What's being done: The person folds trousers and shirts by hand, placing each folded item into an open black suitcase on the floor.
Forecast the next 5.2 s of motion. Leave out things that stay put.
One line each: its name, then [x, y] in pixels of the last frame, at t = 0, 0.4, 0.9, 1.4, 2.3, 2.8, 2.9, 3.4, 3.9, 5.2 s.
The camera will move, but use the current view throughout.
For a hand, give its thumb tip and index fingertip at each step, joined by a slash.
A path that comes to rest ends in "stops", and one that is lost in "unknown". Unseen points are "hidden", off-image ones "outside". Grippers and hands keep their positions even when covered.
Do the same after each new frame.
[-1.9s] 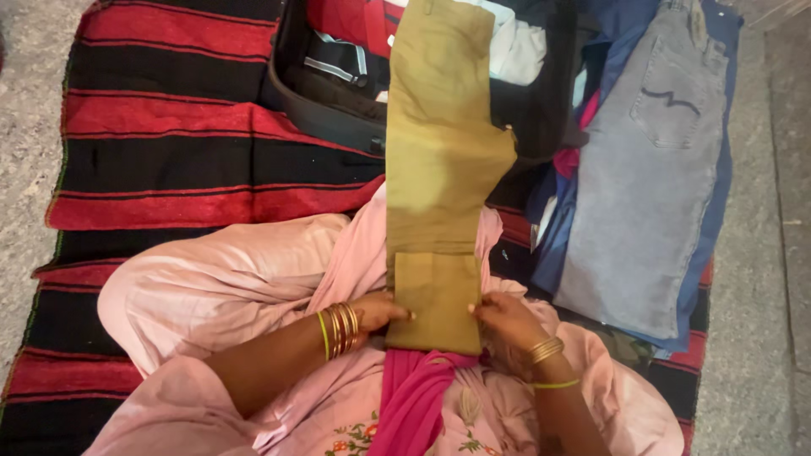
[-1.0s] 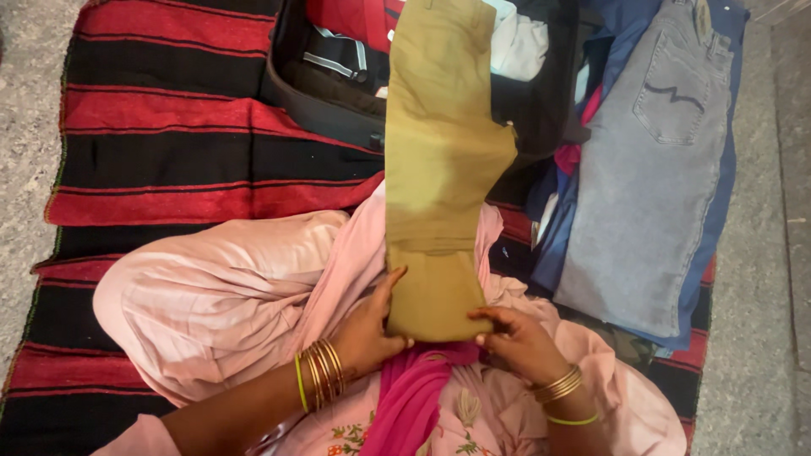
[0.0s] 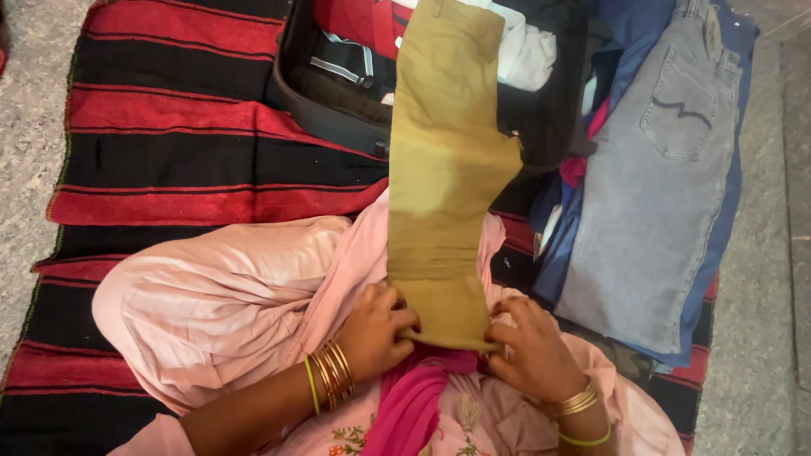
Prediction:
khaki trousers: [446, 174] [447, 171] [447, 152] [444, 151] [447, 151] [449, 151] [449, 151] [452, 155] [450, 159] [446, 158]
left hand: [406, 343]/[412, 328] [403, 336]/[408, 318] [405, 231]/[400, 222] [408, 259]/[394, 213] [401, 293]/[413, 246] [411, 279]/[398, 231] [412, 276]/[398, 231] [415, 288]/[411, 254] [414, 322]/[423, 277] [395, 276]/[388, 259]
right hand: [492, 355]/[489, 333] [488, 340]/[477, 328] [476, 283]/[467, 251] [469, 266]/[481, 259] [454, 298]/[458, 261] [474, 284]/[471, 273] [475, 290]/[476, 279] [482, 309]/[500, 290] [490, 327]/[513, 292] [457, 312]/[451, 305]

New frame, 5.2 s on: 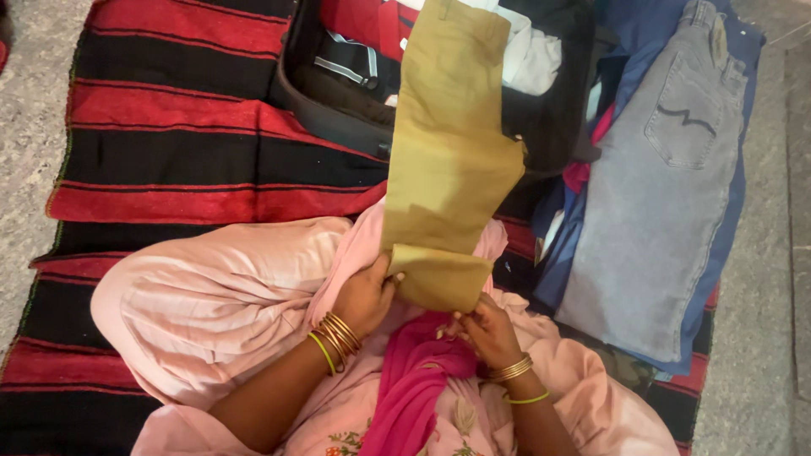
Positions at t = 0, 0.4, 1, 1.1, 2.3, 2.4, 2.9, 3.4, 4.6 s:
khaki trousers: [451, 160] [449, 161] [454, 162] [454, 163] [460, 161] [461, 161] [461, 165] [461, 165] [505, 217]
left hand: [399, 276]/[392, 260] [397, 284]/[381, 262] [402, 282]/[393, 276] [402, 283]/[396, 275] [402, 277]/[402, 261] [402, 276]/[404, 260] [413, 311]/[431, 275] [458, 322]/[476, 300] [439, 226]/[464, 212]
right hand: [459, 314]/[453, 306] [461, 301]/[458, 296] [469, 304]/[463, 295] [468, 303]/[460, 296] [482, 319]/[469, 303] [467, 326]/[469, 302] [469, 326]/[479, 293] [460, 309]/[478, 284] [601, 423]/[585, 399]

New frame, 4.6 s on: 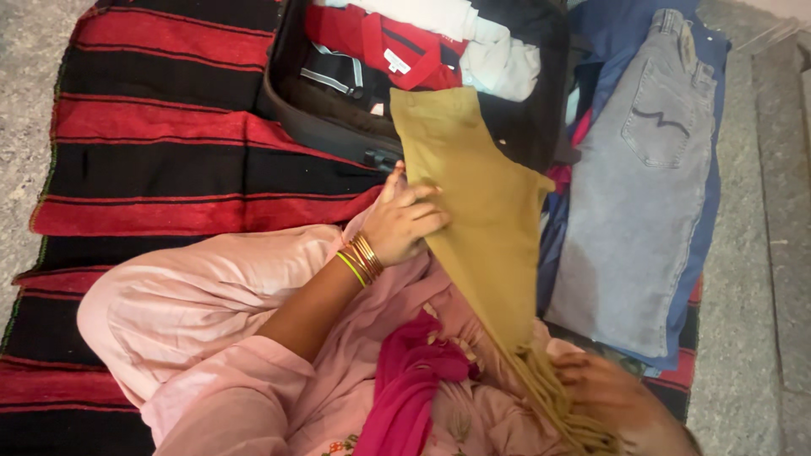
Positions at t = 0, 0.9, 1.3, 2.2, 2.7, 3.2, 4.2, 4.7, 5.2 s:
khaki trousers: [485, 222] [553, 252] [608, 281] [600, 257] [625, 277] [785, 126] [680, 178] [676, 179] [672, 190]
left hand: [423, 234]/[446, 219] [439, 184]/[455, 163] [426, 133]/[443, 115] [423, 118]/[421, 98] [567, 110]/[579, 102] [685, 51]/[717, 19] [598, 248]/[596, 234] [572, 266]/[570, 243] [589, 300]/[577, 277]
right hand: [588, 419]/[571, 396] [765, 413]/[774, 390] [805, 416]/outside [761, 387]/[787, 375] [806, 429]/outside [701, 326]/[715, 313] [573, 305]/[577, 279] [614, 286]/[636, 295] [642, 318]/[654, 321]

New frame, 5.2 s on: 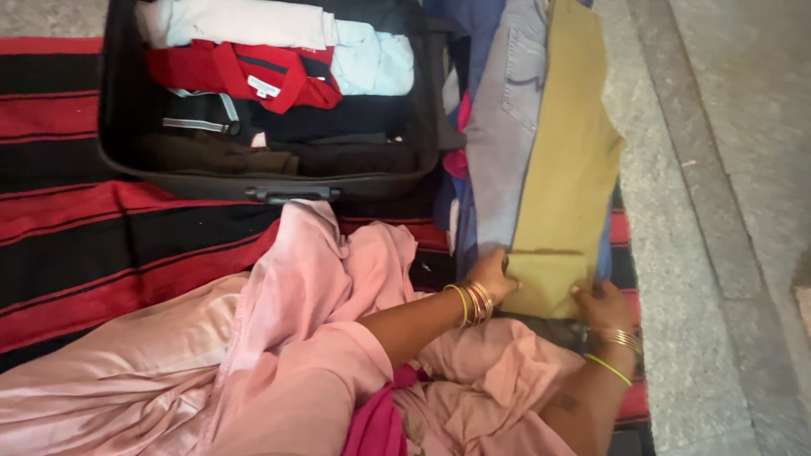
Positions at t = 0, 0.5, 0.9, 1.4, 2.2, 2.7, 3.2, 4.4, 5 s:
left hand: [522, 284]/[507, 264] [517, 296]/[505, 275] [514, 295]/[500, 272] [514, 297]/[499, 272] [513, 300]/[502, 271] [514, 298]/[503, 272] [518, 312]/[514, 290] [513, 318]/[507, 302] [458, 329]/[459, 312]
right hand: [575, 288]/[587, 286] [507, 236]/[517, 211] [519, 186]/[533, 164] [520, 167]/[526, 147] [526, 250]/[533, 216] [567, 281]/[567, 282] [567, 294]/[582, 295] [572, 300]/[579, 305] [585, 285]/[607, 296]

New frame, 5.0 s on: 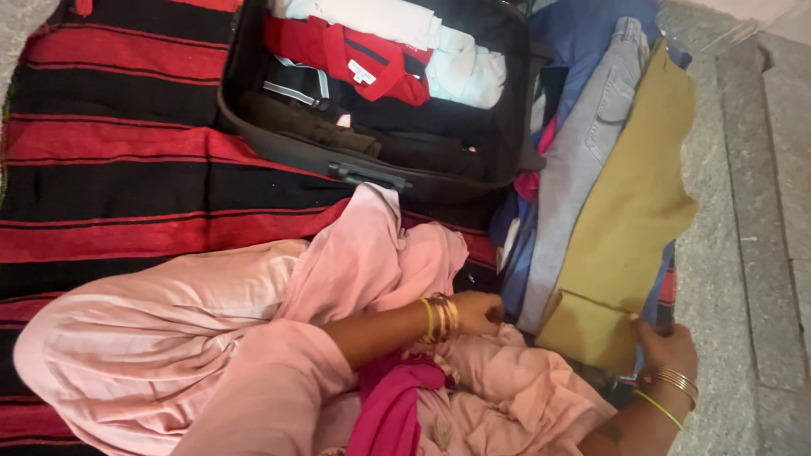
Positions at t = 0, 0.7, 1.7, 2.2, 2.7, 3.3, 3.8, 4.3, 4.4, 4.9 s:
dark olive rolled garment: [310, 125] [310, 125] [338, 127] [343, 130] [340, 129] [338, 129] [338, 129] [339, 126] [337, 122] [335, 118]
left hand: [497, 331]/[499, 315] [401, 208]/[398, 188] [339, 114]/[331, 99] [328, 133]/[329, 105] [314, 124]/[321, 113] [317, 127]/[316, 114] [316, 125]/[322, 115] [315, 123]/[316, 111] [315, 113]/[317, 96] [329, 93]/[312, 80]
right hand: [632, 317]/[650, 334] [426, 308]/[431, 300] [403, 145]/[412, 138] [397, 162]/[390, 134] [375, 149]/[384, 133] [375, 152]/[381, 133] [368, 148]/[378, 133] [371, 144]/[379, 131] [375, 141]/[384, 124] [459, 167]/[462, 140]

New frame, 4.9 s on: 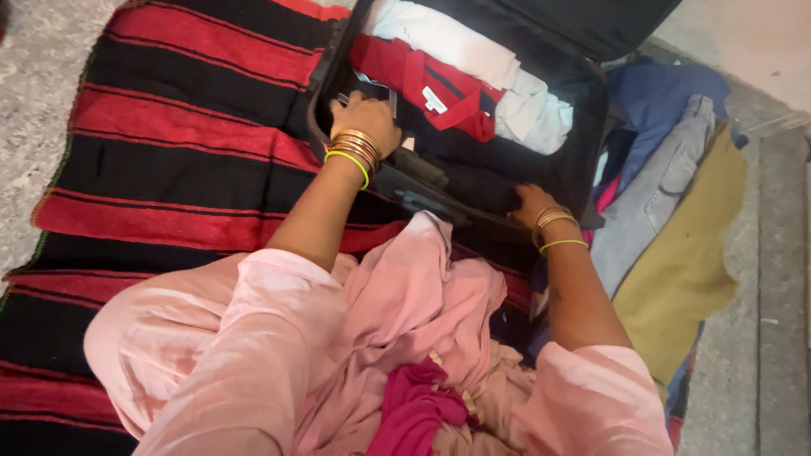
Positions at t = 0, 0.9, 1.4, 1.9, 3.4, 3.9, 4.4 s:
white rolled shirt: [444, 41] [444, 41] [444, 41] [444, 41] outside outside [460, 4]
left hand: [398, 134]/[382, 118] [399, 146]/[386, 124] [397, 145]/[386, 123] [397, 144]/[384, 123] [432, 12]/outside [437, 4]/outside [424, 27]/[425, 22]
right hand: [504, 214]/[510, 187] [497, 198]/[520, 186] [495, 205]/[520, 185] [492, 211]/[511, 192] [485, 62]/[508, 36] [480, 61]/[511, 28] [485, 62]/[517, 34]

